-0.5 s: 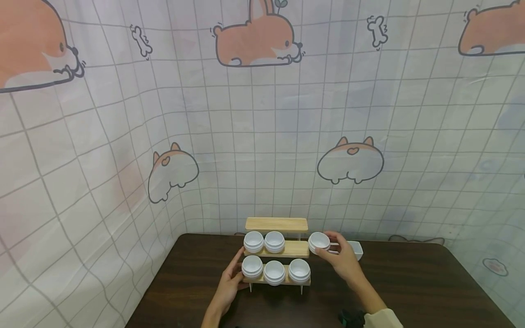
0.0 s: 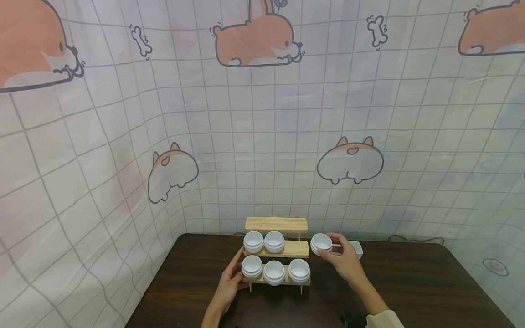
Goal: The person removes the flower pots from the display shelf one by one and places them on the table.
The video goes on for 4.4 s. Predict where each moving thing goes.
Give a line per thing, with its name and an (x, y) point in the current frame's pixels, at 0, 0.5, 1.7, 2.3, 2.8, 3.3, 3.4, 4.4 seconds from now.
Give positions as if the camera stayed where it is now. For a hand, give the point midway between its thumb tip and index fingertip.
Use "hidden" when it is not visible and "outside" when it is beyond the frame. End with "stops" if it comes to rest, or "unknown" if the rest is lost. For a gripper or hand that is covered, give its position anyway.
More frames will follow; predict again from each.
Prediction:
round white flower pot: (322, 244) (326, 249) (335, 261) (339, 264) stops
right hand: (319, 239) (323, 244) (333, 255) (335, 259) stops

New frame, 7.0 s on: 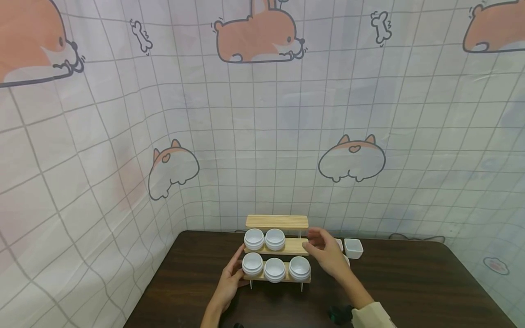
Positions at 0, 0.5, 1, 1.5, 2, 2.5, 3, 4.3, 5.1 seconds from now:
round white flower pot: (275, 240) (275, 240) (275, 240) (275, 239) (275, 240) (275, 239) (275, 239) (281, 239) (293, 239)
right hand: (302, 233) (290, 230) (281, 233) (276, 234) (275, 235) (275, 235) (275, 236) (281, 235) (292, 235)

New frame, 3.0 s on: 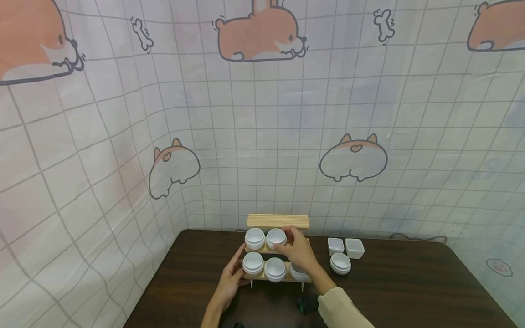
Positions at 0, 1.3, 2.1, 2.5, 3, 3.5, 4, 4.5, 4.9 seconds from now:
round white flower pot: (276, 239) (282, 238) (294, 239) (303, 241) (316, 242) (328, 244) (342, 251) (353, 255) (358, 258)
right hand: (276, 235) (282, 234) (293, 235) (301, 237) (314, 238) (325, 240) (338, 245) (349, 250) (353, 252)

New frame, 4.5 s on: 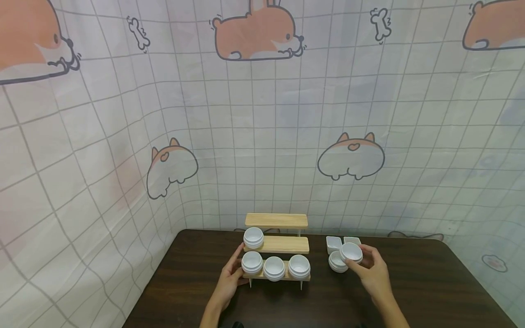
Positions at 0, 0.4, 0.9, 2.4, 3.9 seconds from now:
round white flower pot: (351, 253) (356, 256) (361, 259) stops
right hand: (347, 248) (351, 250) (357, 253) stops

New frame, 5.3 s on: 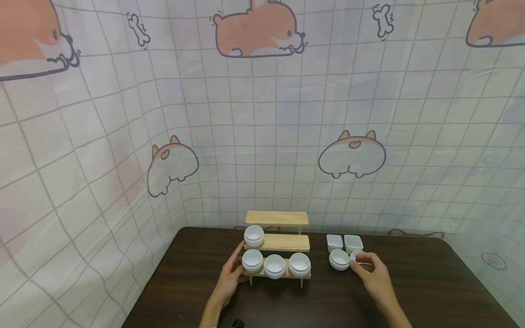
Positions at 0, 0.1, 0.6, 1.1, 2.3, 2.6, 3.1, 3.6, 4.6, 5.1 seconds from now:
right hand: (348, 255) (344, 254) (317, 249) (294, 243) (262, 231) (259, 230) stops

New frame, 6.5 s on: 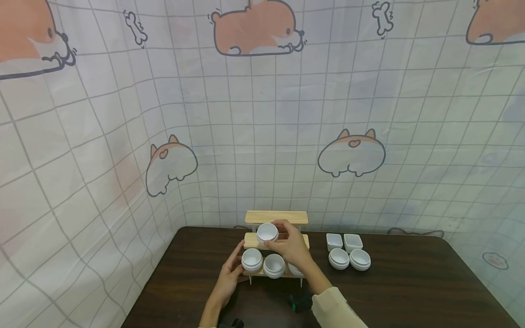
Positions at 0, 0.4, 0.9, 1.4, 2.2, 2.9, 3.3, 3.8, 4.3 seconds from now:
round white flower pot: (267, 234) (270, 234) (275, 235) (282, 235) (297, 240) (311, 244) (319, 248) (326, 255) (333, 261)
right hand: (267, 230) (270, 231) (275, 231) (281, 232) (295, 237) (309, 241) (316, 244) (324, 250) (329, 257)

